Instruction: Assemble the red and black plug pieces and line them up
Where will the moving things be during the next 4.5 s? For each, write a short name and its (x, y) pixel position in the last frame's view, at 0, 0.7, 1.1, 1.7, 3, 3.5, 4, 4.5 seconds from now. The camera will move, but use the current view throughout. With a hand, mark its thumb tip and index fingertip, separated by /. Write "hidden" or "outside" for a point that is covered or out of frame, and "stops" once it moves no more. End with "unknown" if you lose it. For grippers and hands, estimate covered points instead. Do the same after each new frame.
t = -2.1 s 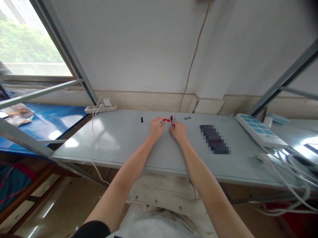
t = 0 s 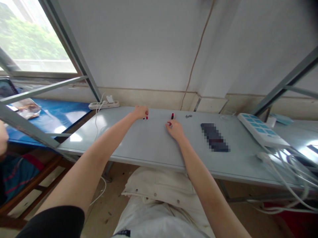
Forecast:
black plug piece: (172, 118) (172, 118) (172, 118) (172, 118) (171, 118) (166, 119) (165, 118) (164, 116)
left hand: (146, 116)/(147, 116) (146, 116)/(147, 116) (145, 116)/(147, 116) (147, 115)/(148, 113) (172, 120)/(173, 118) (164, 119)/(163, 118) (162, 118)/(160, 118) (161, 117)/(159, 117)
right hand: (167, 124)/(167, 123) (167, 125)/(167, 124) (167, 125)/(167, 124) (168, 125)/(167, 124) (173, 127)/(174, 124) (170, 126)/(173, 122) (170, 125)/(172, 122) (176, 116)/(175, 116)

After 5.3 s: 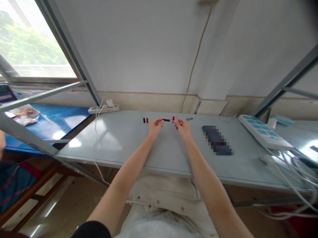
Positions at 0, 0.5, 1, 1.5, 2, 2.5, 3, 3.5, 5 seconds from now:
black plug piece: (167, 120) (171, 119) (171, 118) (151, 120) stops
left hand: (164, 121)/(163, 120) (169, 118)/(168, 118) (168, 117)/(168, 116) (150, 119)/(150, 118) (150, 119)/(150, 118) (150, 117)/(151, 115) (169, 124)/(172, 115) (173, 123)/(174, 119) (165, 122)/(164, 122)
right hand: (175, 119)/(176, 122) (176, 119)/(175, 122) (176, 119)/(175, 122) (174, 123)/(174, 123) (174, 123)/(174, 123) (174, 123)/(174, 123) (180, 120)/(180, 121) (186, 115)/(185, 112) (179, 117)/(178, 118)

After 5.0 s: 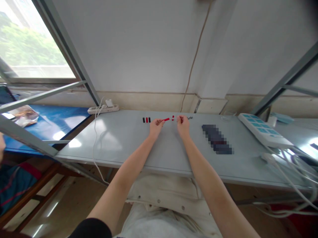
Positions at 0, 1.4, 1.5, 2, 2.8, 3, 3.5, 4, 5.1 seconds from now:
red plug piece: (167, 120) (156, 118) (155, 119) stops
left hand: (164, 121)/(163, 121) (157, 118)/(157, 117) (154, 118)/(155, 118) (152, 119)/(153, 120) (152, 119)/(153, 118) (159, 114)/(160, 113) (172, 122)/(175, 115) (171, 119)/(172, 118) (165, 121)/(163, 121)
right hand: (179, 117)/(178, 117) (175, 120)/(174, 120) (174, 121)/(173, 120) (175, 121)/(173, 120) (175, 121)/(173, 120) (176, 121)/(174, 120) (182, 121)/(180, 119) (177, 124)/(176, 122) (180, 116)/(179, 118)

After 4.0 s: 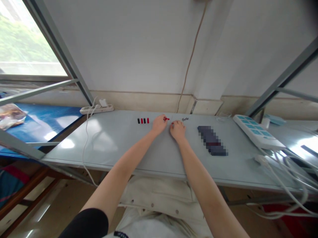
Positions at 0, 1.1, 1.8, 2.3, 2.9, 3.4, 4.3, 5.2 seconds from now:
red plug piece: (167, 119) (162, 121) (164, 121) (155, 118) (152, 120) stops
left hand: (166, 120)/(167, 119) (160, 123)/(158, 123) (163, 124)/(162, 123) (155, 118)/(155, 117) (153, 120)/(151, 120) (151, 121)/(152, 120) (158, 125)/(158, 127) (157, 125)/(157, 129)
right hand: (172, 125)/(172, 124) (175, 118)/(174, 119) (168, 119)/(168, 121) (172, 120)/(172, 120) (172, 121)/(172, 120) (172, 122)/(172, 120) (172, 120)/(171, 121) (170, 121)/(169, 123)

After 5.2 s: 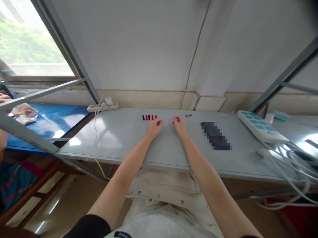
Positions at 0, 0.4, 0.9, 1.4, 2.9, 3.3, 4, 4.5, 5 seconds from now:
red plug piece: (156, 117) (156, 117) (156, 118) (165, 118) (163, 122) (169, 117) (176, 114) stops
left hand: (162, 121)/(162, 125) (160, 120)/(159, 121) (158, 121)/(156, 114) (163, 119)/(163, 118) (164, 118)/(163, 121) (163, 120)/(162, 121) (163, 122)/(163, 124) (164, 122)/(164, 125) (161, 121)/(161, 122)
right hand: (174, 116)/(173, 119) (173, 117)/(173, 119) (173, 116)/(172, 119) (171, 116)/(171, 122) (164, 123)/(164, 124) (167, 120)/(168, 121) (175, 117)/(176, 117) (177, 118)/(176, 118) (177, 119)/(177, 119)

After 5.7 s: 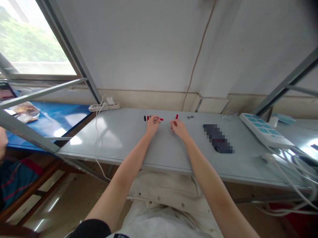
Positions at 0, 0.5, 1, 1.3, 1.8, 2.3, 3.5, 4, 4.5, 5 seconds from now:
black plug piece: (150, 116) (150, 116) (150, 116) (150, 116) (150, 116) (150, 116) (150, 116) (150, 116) (158, 117) (167, 118)
red plug piece: (161, 120) (169, 120) (165, 120) (165, 120) (162, 119) (166, 123) (176, 118) (176, 119) (176, 119) hidden
left hand: (159, 119)/(159, 118) (167, 121)/(167, 119) (164, 118)/(164, 119) (166, 120)/(166, 120) (165, 119)/(163, 120) (169, 124)/(167, 124) (178, 120)/(176, 120) (167, 122)/(166, 117) (156, 122)/(150, 113) (164, 118)/(165, 116)
right hand: (170, 121)/(171, 125) (173, 116)/(174, 125) (168, 121)/(169, 122) (169, 123)/(168, 122) (179, 126)/(178, 125) (181, 121)/(181, 121) (180, 121)/(180, 121) (180, 121)/(180, 121) (180, 122)/(181, 121) (174, 117)/(173, 123)

